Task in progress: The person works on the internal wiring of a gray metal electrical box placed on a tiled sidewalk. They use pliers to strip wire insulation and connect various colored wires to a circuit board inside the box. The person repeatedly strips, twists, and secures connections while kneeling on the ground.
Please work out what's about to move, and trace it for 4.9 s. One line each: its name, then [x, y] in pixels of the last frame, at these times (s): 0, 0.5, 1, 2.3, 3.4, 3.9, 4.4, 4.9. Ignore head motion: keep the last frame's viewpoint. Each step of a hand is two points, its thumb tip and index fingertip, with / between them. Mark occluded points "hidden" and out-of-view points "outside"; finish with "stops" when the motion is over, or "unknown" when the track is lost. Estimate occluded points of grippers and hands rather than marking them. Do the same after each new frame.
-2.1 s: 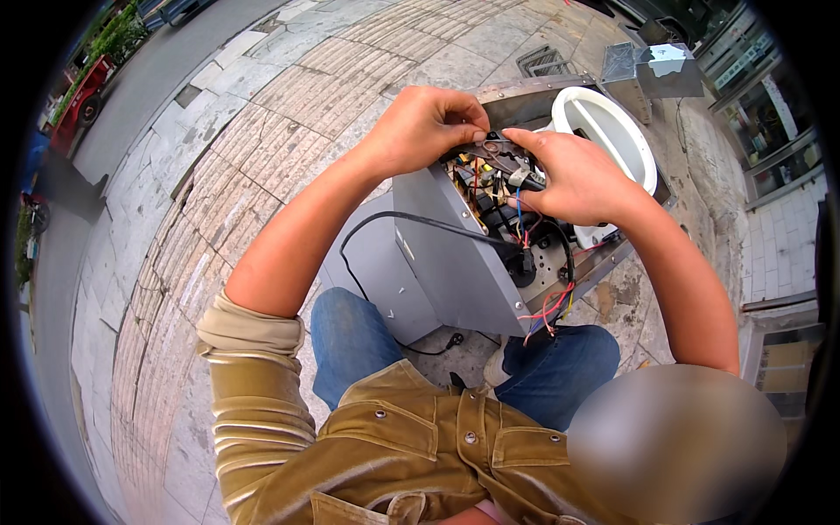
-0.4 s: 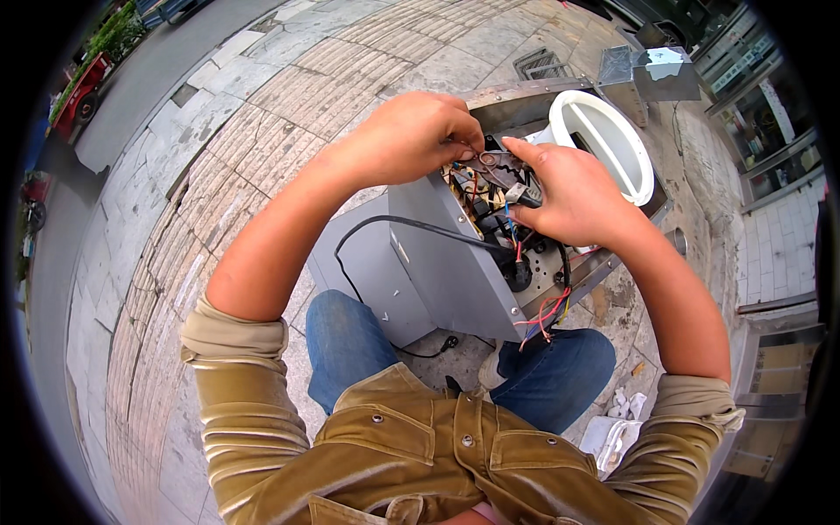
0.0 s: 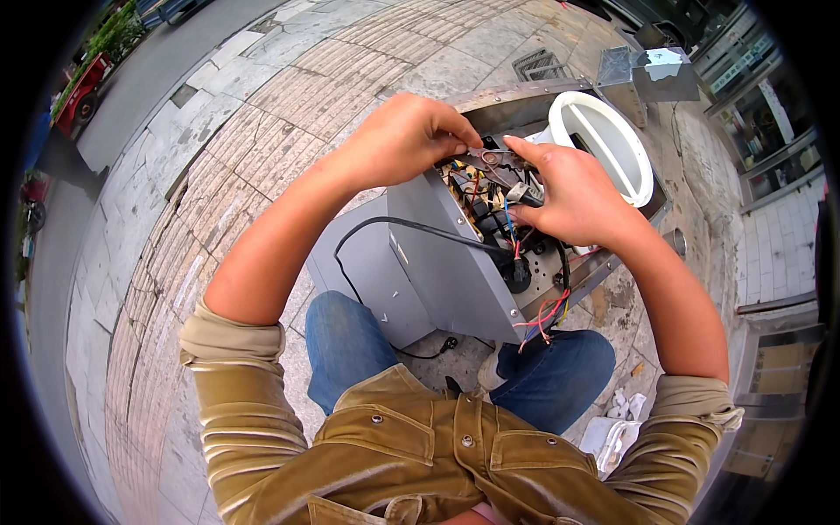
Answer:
dark metal wire-stripping pliers: [508, 176] [506, 177] [508, 178] [625, 159] [626, 194] [598, 229] [592, 237] [576, 248]
black wire with white connector: [472, 152] [473, 152] [477, 153] [517, 155] [504, 167] hidden hidden hidden
left hand: [459, 151]/[471, 144] [457, 144]/[466, 142] [458, 145]/[472, 144] [341, 100]/[340, 84] [493, 207]/[485, 193] [499, 221]/[490, 215] [500, 223]/[486, 223] [505, 217]/[484, 224]
right hand: [517, 211]/[515, 143] [521, 209]/[513, 149] [518, 213]/[514, 146] [606, 195]/[599, 141] [607, 222]/[583, 188] [595, 266]/[565, 231] [588, 265]/[558, 216] [572, 271]/[544, 229]

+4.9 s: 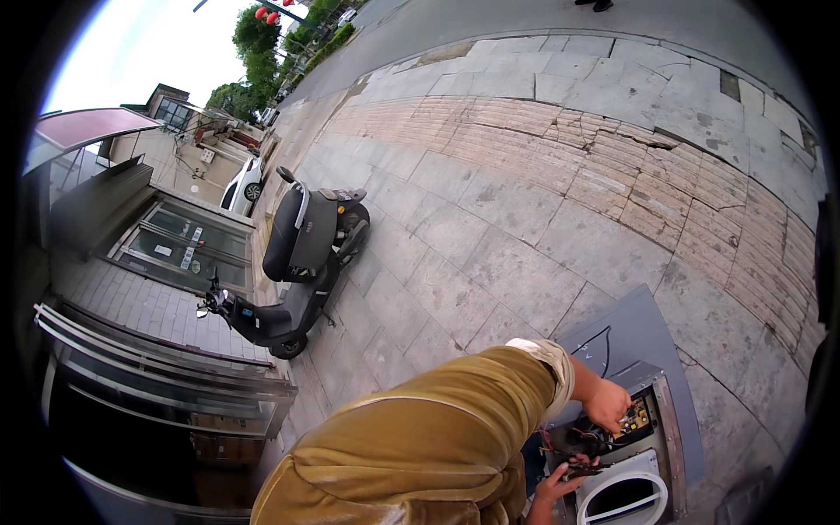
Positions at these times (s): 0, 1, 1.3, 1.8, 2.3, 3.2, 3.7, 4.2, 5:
dark metal wire-stripping pliers: [577, 471] [616, 467] [627, 455] [613, 455] [611, 456] [608, 460] [648, 455] [691, 413] [571, 491]
left hand: [607, 435]/[608, 424] [614, 431]/[614, 428] [623, 428]/[623, 430] [619, 432]/[618, 431] [620, 433]/[620, 430] [620, 434]/[619, 433] [623, 433]/[617, 434] [619, 416]/[635, 401] [553, 428]/[564, 424]
right hand: [566, 464]/[596, 458] [589, 468]/[613, 455] [616, 458]/[611, 452] [603, 453]/[603, 450] [598, 456]/[599, 459] [590, 463]/[599, 466] [631, 462]/[658, 457] [680, 432]/[712, 407] [547, 493]/[586, 496]

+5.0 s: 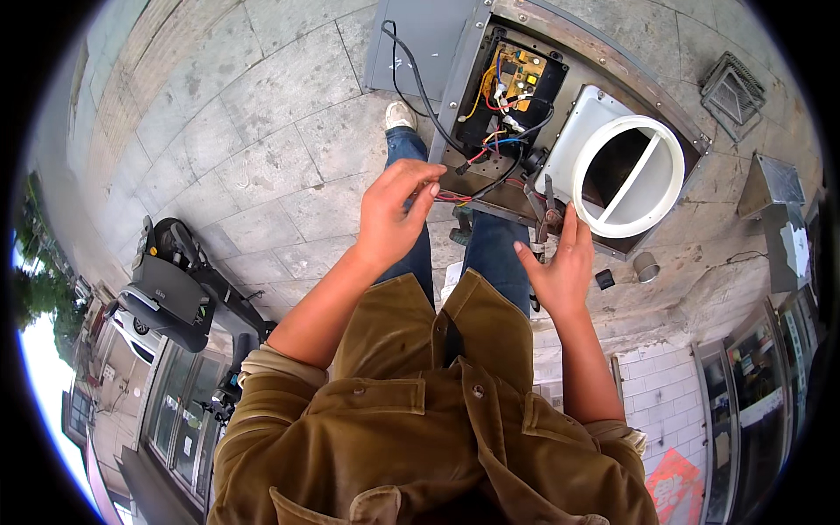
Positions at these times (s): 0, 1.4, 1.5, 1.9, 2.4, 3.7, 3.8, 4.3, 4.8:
dark metal wire-stripping pliers: [546, 223] [583, 220] stops
bundle of colored wires: [453, 197] [472, 173] [480, 169] [499, 180] [502, 174] [469, 126] stops
left hand: [433, 187]/[438, 170] [454, 187]/[465, 175] [468, 182]/[477, 167] [446, 238]/[437, 199] [438, 192]/[443, 167] [471, 96]/[470, 94] [471, 96]/[471, 94] [464, 102]/[481, 91] [461, 100]/[477, 91]
right hand: [525, 244]/[571, 206] [476, 181]/[467, 163] [491, 178]/[479, 161] [523, 174]/[514, 168] [526, 170]/[519, 159] [480, 105]/[480, 98] [478, 103]/[478, 96] [475, 105]/[474, 102] [474, 107]/[476, 104]

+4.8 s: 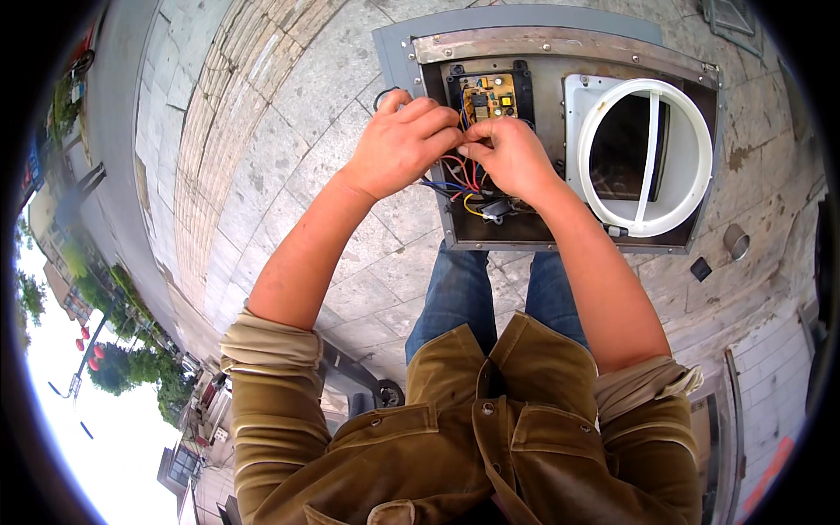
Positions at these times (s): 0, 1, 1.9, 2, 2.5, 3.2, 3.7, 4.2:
left hand: [443, 151]/[451, 138] [448, 128]/[460, 117] [467, 136]/[464, 131] [467, 134]/[465, 127] [469, 155]/[482, 145] [447, 136]/[472, 130] [455, 138]/[465, 130] [457, 133]/[456, 128]

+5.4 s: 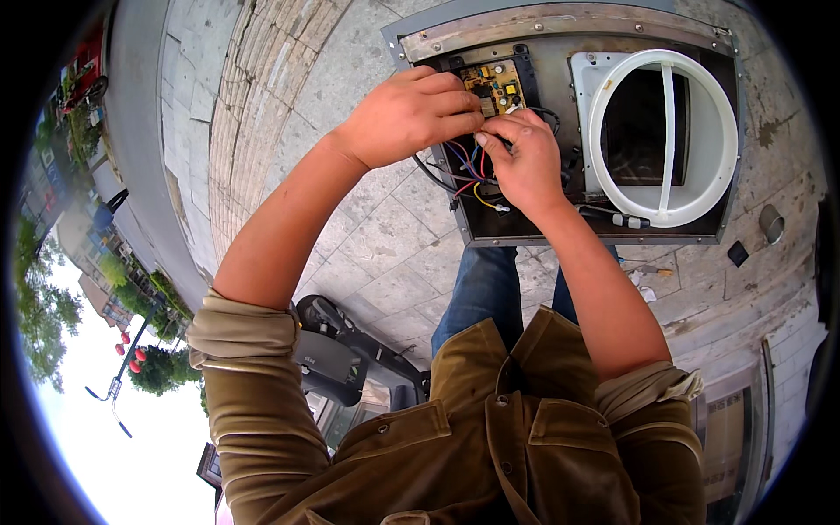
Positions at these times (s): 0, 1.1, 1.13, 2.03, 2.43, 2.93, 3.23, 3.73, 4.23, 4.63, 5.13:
bundle of colored wires: [472, 160] [472, 161] [471, 161] [472, 163] [470, 161] [472, 163] [471, 164] [470, 164] [477, 161] [498, 162] [612, 226]
left hand: [457, 129]/[472, 118] [461, 128]/[467, 115] [462, 127]/[467, 115] [465, 125]/[465, 117] [460, 115]/[458, 105] [461, 130]/[465, 121] [456, 118]/[457, 111] [466, 127]/[462, 120] [378, 94]/[374, 75] [396, 151]/[396, 146] [446, 126]/[443, 121]
right hand: [479, 139]/[482, 134] [480, 136]/[483, 132] [480, 136]/[484, 132] [478, 136]/[481, 132] [477, 136]/[481, 131] [478, 136]/[481, 133] [477, 136]/[481, 133] [475, 138]/[480, 134] [482, 140]/[486, 135] [503, 134]/[506, 131] [621, 191]/[630, 160]

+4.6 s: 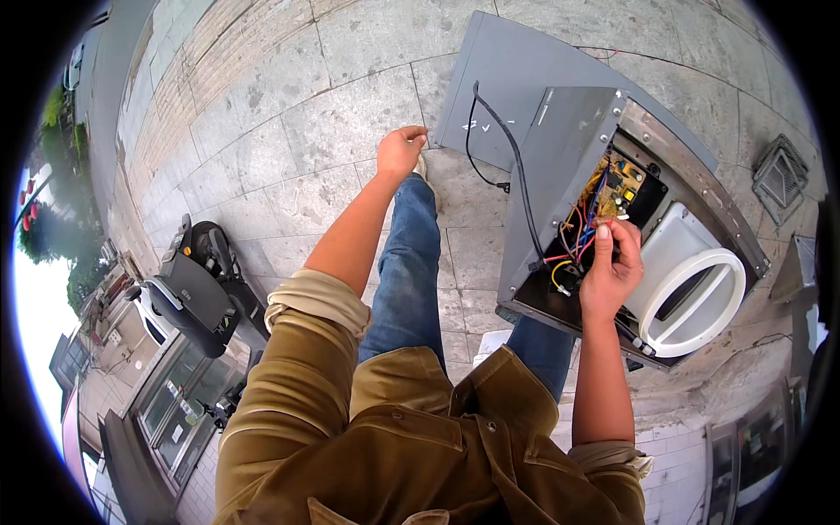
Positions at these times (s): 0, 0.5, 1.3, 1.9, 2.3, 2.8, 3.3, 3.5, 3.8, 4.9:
dark metal wire-stripping pliers: [633, 339] [633, 339] [633, 339] [633, 339] [633, 339] [633, 339] [633, 339] [633, 339] [633, 339] [675, 352]
bundle of colored wires: [577, 244] [627, 342] [581, 248] [570, 235] [576, 242] [606, 218] [617, 233] [618, 234] [616, 241] [614, 243]
small white wire cap: hidden [468, 129] [441, 103] [608, 212] [615, 220] [620, 200] [623, 210] [624, 199] [627, 205] [630, 214]
left hand: [425, 138]/[424, 131] [464, 136]/[464, 129] [442, 106]/[447, 100] [602, 202]/[611, 200] [607, 213]/[624, 207] [613, 219]/[612, 199] [611, 215]/[612, 206] [612, 216]/[615, 209] [613, 217]/[617, 206] [615, 218]/[625, 211]
right hand: [601, 227]/[602, 224] [651, 323]/[664, 301] [601, 234]/[603, 229] [589, 218]/[594, 216] [595, 217]/[602, 215] [618, 197]/[615, 195] [646, 221]/[652, 206] [629, 200]/[631, 188] [630, 205]/[631, 199] [652, 395]/[663, 379]

